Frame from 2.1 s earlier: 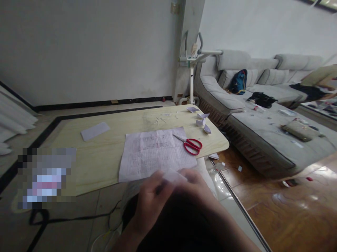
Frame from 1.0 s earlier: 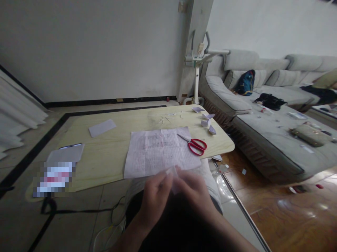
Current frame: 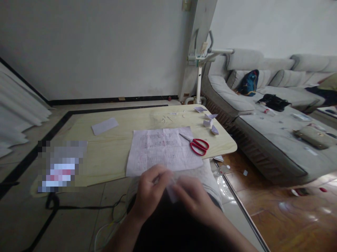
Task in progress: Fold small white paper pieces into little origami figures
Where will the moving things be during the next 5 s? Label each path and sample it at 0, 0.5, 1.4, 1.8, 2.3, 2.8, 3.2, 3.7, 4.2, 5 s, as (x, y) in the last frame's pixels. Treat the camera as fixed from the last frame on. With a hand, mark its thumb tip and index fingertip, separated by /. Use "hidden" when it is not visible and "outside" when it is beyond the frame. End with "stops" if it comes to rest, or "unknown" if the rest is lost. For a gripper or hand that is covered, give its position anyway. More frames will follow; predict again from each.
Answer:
small white folded paper: (172, 189) (173, 182) (184, 189) (189, 192) (192, 199) (180, 185) (176, 180) (175, 179) (180, 182) (182, 180)
left hand: (170, 171)/(170, 181) (171, 172)/(171, 185) (180, 189)/(183, 203) (186, 194)/(192, 207) (189, 201)/(193, 211) (179, 182)/(179, 191) (166, 171)/(165, 176) (168, 169)/(173, 178) (185, 183)/(186, 202) (186, 184)/(190, 196)
right hand: (173, 186)/(181, 199) (176, 186)/(183, 199) (185, 192)/(193, 202) (191, 193)/(202, 206) (199, 194)/(210, 207) (190, 181)/(195, 192) (186, 179)/(191, 191) (181, 176)/(182, 184) (179, 172)/(183, 181) (177, 181)/(176, 184)

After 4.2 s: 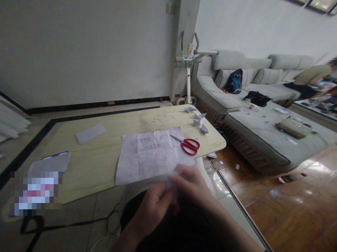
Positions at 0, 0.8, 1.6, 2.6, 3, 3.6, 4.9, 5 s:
small white folded paper: (172, 185) (173, 183) (168, 182) (159, 175) (159, 176) (164, 178) (164, 181) (163, 181)
red-handled scissors: (187, 144) (187, 144) (184, 144) (189, 142) (183, 158) (184, 191) (182, 198) (182, 197)
left hand: (177, 185)/(179, 205) (178, 186)/(182, 198) (173, 182)/(179, 190) (161, 173)/(164, 185) (161, 174)/(165, 183) (164, 178)/(165, 187) (164, 181)/(161, 194) (163, 181)/(160, 195)
right hand: (170, 175)/(175, 183) (167, 185)/(168, 188) (188, 145)/(187, 142) (190, 145)/(191, 142) (183, 165)/(183, 161) (178, 200)/(179, 181) (175, 204)/(176, 193) (174, 203)/(175, 193)

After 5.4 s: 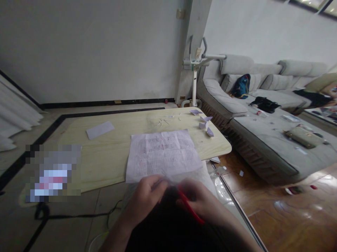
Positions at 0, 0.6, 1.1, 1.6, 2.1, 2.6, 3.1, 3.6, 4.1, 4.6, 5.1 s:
small white folded paper: (166, 182) (165, 182) (166, 183) (166, 181) (167, 179) (161, 175) (167, 179) (168, 181) (169, 182) (163, 160) (161, 151)
red-handled scissors: (184, 197) (180, 194) (181, 193) (179, 191) (191, 170) (188, 196) (185, 194) (183, 193) (182, 192) (174, 162) (172, 154)
left hand: (166, 180)/(164, 193) (166, 179)/(161, 194) (169, 181)/(165, 194) (169, 178)/(163, 193) (166, 176)/(159, 193) (161, 172)/(157, 189) (167, 178)/(162, 193) (166, 182)/(163, 194) (169, 183)/(164, 196) (166, 154)/(158, 165) (164, 148)/(157, 156)
right hand: (178, 203)/(179, 197) (175, 205)/(176, 195) (175, 203)/(176, 193) (174, 199)/(174, 191) (179, 174)/(184, 171) (181, 204)/(183, 194) (181, 205)/(181, 195) (177, 203)/(177, 194) (176, 199)/(175, 191) (166, 164)/(170, 167) (162, 153)/(169, 161)

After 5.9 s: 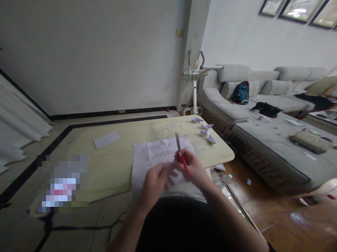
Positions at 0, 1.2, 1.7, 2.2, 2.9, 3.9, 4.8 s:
small white folded paper: (168, 170) (160, 175) (171, 181) (173, 183) (171, 185) (175, 184) (178, 183)
red-handled scissors: (181, 157) (186, 176) (187, 172) (188, 174) (186, 181) (196, 176) (193, 173)
left hand: (173, 164)/(174, 172) (160, 169)/(158, 181) (168, 174)/(164, 188) (174, 180)/(173, 197) (176, 182)/(175, 185) (163, 172)/(170, 182) (171, 177)/(175, 191)
right hand: (171, 164)/(178, 160) (176, 181)/(182, 177) (177, 181)/(181, 176) (178, 184)/(183, 180) (180, 192)/(183, 186) (184, 183)/(190, 178) (183, 181)/(188, 178)

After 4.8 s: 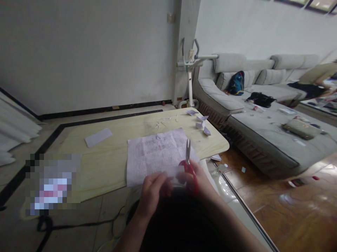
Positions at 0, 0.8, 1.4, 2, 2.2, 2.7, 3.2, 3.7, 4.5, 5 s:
small white folded paper: (174, 176) (173, 171) (168, 176) (170, 176) (166, 173) (166, 173) (166, 177) (154, 172) (160, 167) (158, 167)
red-handled scissors: (189, 166) (195, 164) (183, 174) (187, 172) (183, 174) (182, 174) (186, 171) (194, 141) (195, 143) (195, 143)
tiny white paper scrap: (158, 137) (158, 137) (158, 137) (158, 137) (158, 137) (158, 137) (158, 137) (158, 137) (156, 135) (163, 122)
left hand: (167, 171)/(171, 184) (166, 171)/(168, 180) (164, 171)/(164, 178) (164, 178)/(171, 169) (166, 173)/(161, 160) (165, 172)/(164, 181) (164, 172)/(160, 182) (158, 169)/(156, 180) (162, 167)/(161, 177) (159, 167)/(158, 177)
right hand: (178, 174)/(184, 170) (181, 168)/(186, 167) (173, 178)/(182, 177) (174, 178)/(181, 175) (170, 180)/(179, 175) (170, 179)/(180, 177) (178, 177)/(184, 175) (195, 143)/(196, 144) (157, 136)/(161, 134) (165, 123)/(166, 121)

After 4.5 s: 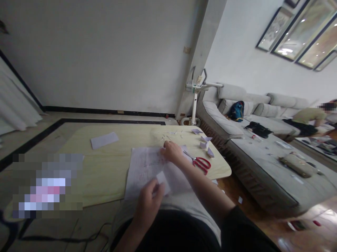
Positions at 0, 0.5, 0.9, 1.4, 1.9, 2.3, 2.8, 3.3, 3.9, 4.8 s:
small white folded paper: (163, 182) (161, 182) (157, 179) (171, 189) (174, 193) (176, 190) (174, 193) (174, 202) (173, 199) (176, 199)
tiny white paper scrap: (163, 148) (171, 136) hidden hidden hidden hidden hidden hidden hidden hidden
left hand: (165, 183)/(163, 194) (162, 182)/(160, 193) (158, 181)/(158, 192) (167, 190)/(171, 183) (171, 193)/(173, 189) (172, 191)/(173, 187) (179, 198)/(173, 194) (172, 194)/(170, 196) (171, 191)/(169, 196) (174, 195)/(170, 202)
right hand: (161, 149)/(165, 147) (170, 137)/(171, 135) (173, 147)/(173, 150) (172, 193)/(175, 195) (174, 194)/(177, 195) (171, 202)/(179, 200) (177, 201)/(177, 204) (182, 195)/(184, 200) (181, 192)/(184, 200) (178, 196)/(186, 201)

